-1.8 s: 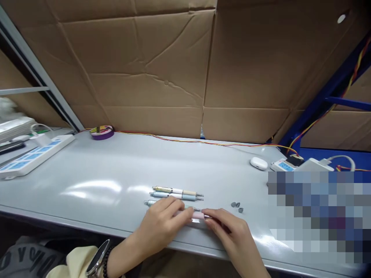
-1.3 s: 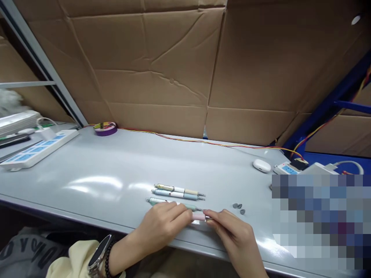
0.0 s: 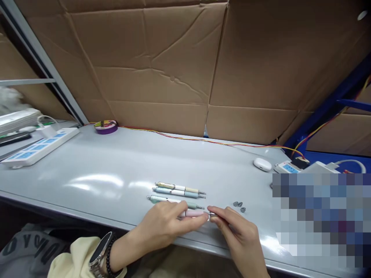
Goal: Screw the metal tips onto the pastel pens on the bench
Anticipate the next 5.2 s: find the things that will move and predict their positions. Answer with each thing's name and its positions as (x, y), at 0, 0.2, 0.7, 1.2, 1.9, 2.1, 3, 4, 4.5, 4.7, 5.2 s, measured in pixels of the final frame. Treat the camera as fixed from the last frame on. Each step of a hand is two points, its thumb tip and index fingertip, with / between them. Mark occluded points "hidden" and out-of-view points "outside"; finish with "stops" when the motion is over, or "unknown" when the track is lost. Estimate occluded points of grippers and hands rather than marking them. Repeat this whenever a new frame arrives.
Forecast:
pastel pink pen: (183, 213) (183, 214) (186, 217) (182, 205) (178, 198) (176, 198) (182, 194) stops
metal cone pen tip: (212, 215) (212, 215) (232, 206) (239, 213) (232, 215) (238, 215) (224, 208) (229, 205) (230, 204) (229, 202) (227, 198)
left hand: (186, 215)/(204, 215) (184, 217)/(202, 215) (183, 216)/(202, 217) (185, 206)/(188, 203) (186, 197)/(190, 193) (181, 194)/(189, 189) (184, 201)/(189, 183) (182, 195)/(183, 174) (182, 198)/(182, 176) (182, 198)/(182, 176) (186, 205)/(191, 199)
right hand: (215, 217)/(207, 210) (215, 217)/(207, 213) (232, 210)/(226, 207) (239, 212)/(239, 240) (232, 213)/(246, 241) (235, 215)/(241, 236) (225, 207)/(232, 194) (229, 205)/(228, 193) (229, 202)/(227, 197) (231, 203)/(227, 201) (231, 202)/(228, 195)

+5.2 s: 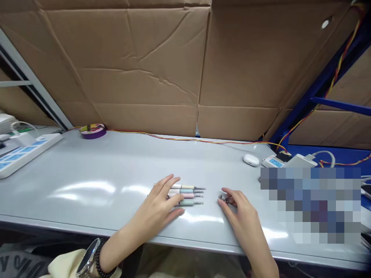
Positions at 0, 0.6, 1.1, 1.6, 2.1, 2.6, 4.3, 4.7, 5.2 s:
pastel green pen: (176, 202) (171, 200) (172, 201) (174, 205) (174, 205) (174, 206) (175, 209) (177, 213) (177, 212)
metal cone pen tip: hidden (229, 203) (228, 200) (226, 197) (227, 195) hidden (198, 211) stops
left hand: (180, 206)/(185, 199) (174, 200)/(179, 199) (176, 205)/(186, 196) (178, 208)/(184, 205) (178, 208)/(184, 205) (179, 210)/(184, 208) (181, 214)/(188, 209) (182, 217)/(188, 213) (182, 215)/(187, 210)
right hand: (223, 199)/(220, 192) (223, 199)/(229, 200) (222, 200)/(228, 205) (224, 200)/(225, 196) (228, 197)/(227, 194) unknown

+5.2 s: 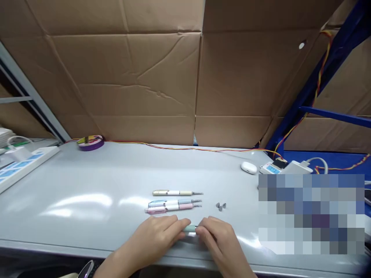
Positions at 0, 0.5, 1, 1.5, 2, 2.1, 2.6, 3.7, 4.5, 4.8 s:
pastel pink pen: (172, 208) (172, 208) (172, 208) (172, 208) (172, 208) (172, 208) (173, 214) (173, 221) stops
pastel green pen: (176, 229) (175, 230) (177, 235) (175, 239) (240, 189) (229, 191) (222, 196) stops
metal cone pen tip: (220, 208) (220, 208) (220, 208) (220, 208) (220, 208) (220, 208) (221, 210) (207, 218) (203, 219) (210, 218)
metal cone pen tip: (198, 228) (198, 228) (208, 224) (206, 233) (266, 209) (250, 206) hidden (242, 212) stops
left hand: (181, 230)/(187, 225) (183, 232)/(187, 224) (167, 255)/(182, 246) (168, 271)/(179, 243) (174, 224)/(182, 219) (175, 225)/(184, 217) (174, 220)/(182, 211) (176, 226)/(182, 223) stops
right hand: (196, 227)/(194, 233) (196, 229)/(194, 231) (203, 224)/(204, 229) (197, 233)/(199, 236) (254, 204)/(256, 201) (244, 204)/(244, 202) (225, 212)/(221, 207) (211, 220)/(205, 217) (209, 221)/(203, 220) (214, 219)/(209, 218)

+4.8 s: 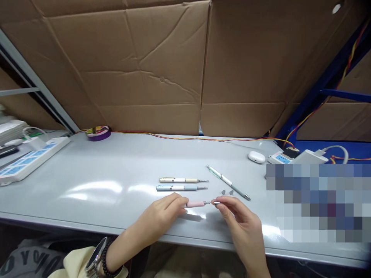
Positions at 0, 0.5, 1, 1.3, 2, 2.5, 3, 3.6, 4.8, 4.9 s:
pastel pink pen: (180, 205) (182, 209) (182, 209) (182, 209) (183, 213) (185, 220) (187, 224) (186, 228) (236, 183) (236, 183)
pastel blue pen: (181, 188) (181, 188) (181, 188) (181, 188) (181, 188) (181, 188) (181, 188) (181, 188) (183, 197) (182, 195)
metal cone pen tip: (216, 203) (209, 208) (209, 209) (210, 209) (211, 212) (212, 221) (214, 213) (215, 216) hidden hidden
left hand: (182, 209)/(189, 206) (183, 211)/(188, 210) (182, 212)/(187, 211) (181, 213)/(188, 211) (185, 216)/(189, 212) (185, 226)/(191, 221) outside/(188, 233) outside/(185, 240) (176, 196)/(181, 196) (175, 196)/(181, 198)
right hand: (220, 205)/(215, 203) (211, 210)/(205, 209) (207, 210)/(203, 208) (206, 208)/(204, 213) (205, 213)/(202, 212) (199, 226)/(192, 211) (197, 219)/(192, 219) (196, 220)/(191, 220) (237, 196)/(233, 192) (238, 196)/(235, 195)

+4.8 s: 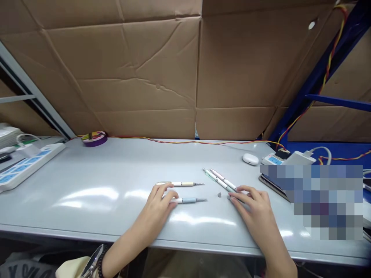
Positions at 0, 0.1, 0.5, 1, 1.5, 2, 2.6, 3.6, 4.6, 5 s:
pastel blue pen: (180, 201) (179, 199) (179, 201) (182, 207) (183, 211) (183, 214) (183, 212) (184, 217) (185, 230) (188, 228)
metal cone pen tip: (229, 197) (229, 197) (241, 198) (225, 206) (210, 211) (209, 214) (208, 211) (207, 217) (214, 217) (218, 217)
left hand: (173, 201)/(178, 200) (171, 200)/(177, 203) (177, 203)/(178, 204) (177, 207)/(180, 207) (179, 212)/(181, 213) (182, 215)/(182, 217) (181, 214)/(183, 214) (181, 218)/(183, 220) (173, 256)/(183, 244) (178, 268)/(189, 250)
right hand: (233, 199)/(229, 194) (233, 199)/(230, 197) (239, 199)/(240, 199) (228, 207)/(227, 208) (212, 214)/(206, 211) (210, 216)/(205, 217) (209, 213)/(204, 212) (205, 213)/(213, 230) (203, 216)/(214, 239) (206, 213)/(216, 232)

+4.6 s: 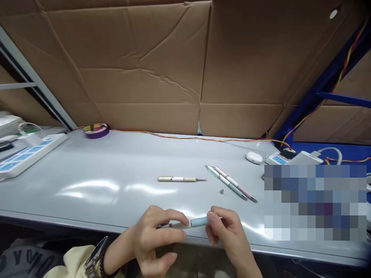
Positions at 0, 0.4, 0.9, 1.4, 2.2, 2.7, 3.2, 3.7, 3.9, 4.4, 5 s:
pastel blue pen: (187, 224) (190, 223) (189, 223) (182, 219) (229, 178) (219, 182) stops
pastel cream pen: (181, 179) (181, 179) (181, 179) (181, 179) (182, 179) (181, 188) (185, 189) (182, 188) (183, 188) (186, 193) (188, 196)
metal cone pen tip: (221, 192) (221, 192) (221, 192) (221, 192) (221, 192) (223, 190) (225, 193) (226, 195) (228, 194) (228, 188) (213, 201)
metal cone pen tip: (216, 213) (221, 213) (220, 215) (211, 216) hidden hidden hidden hidden hidden hidden (244, 195)
left hand: (174, 249)/(184, 238) (179, 261)/(190, 243) (178, 251)/(187, 236) (173, 231)/(181, 218) (172, 192)/(178, 178) (173, 189)/(175, 190) (175, 191)/(180, 191) (174, 190)/(180, 190) (174, 191)/(180, 190) (176, 193)/(182, 193) (178, 195)/(182, 197)
right hand: (206, 211)/(215, 233) (208, 208)/(218, 227) (207, 209)/(213, 231) (199, 214)/(206, 232) (247, 189)/(243, 185) (224, 195)/(221, 195) (226, 195)/(224, 194) (227, 195)/(227, 199) (228, 194)/(227, 194) (230, 196)/(224, 188) (218, 203)/(213, 200)

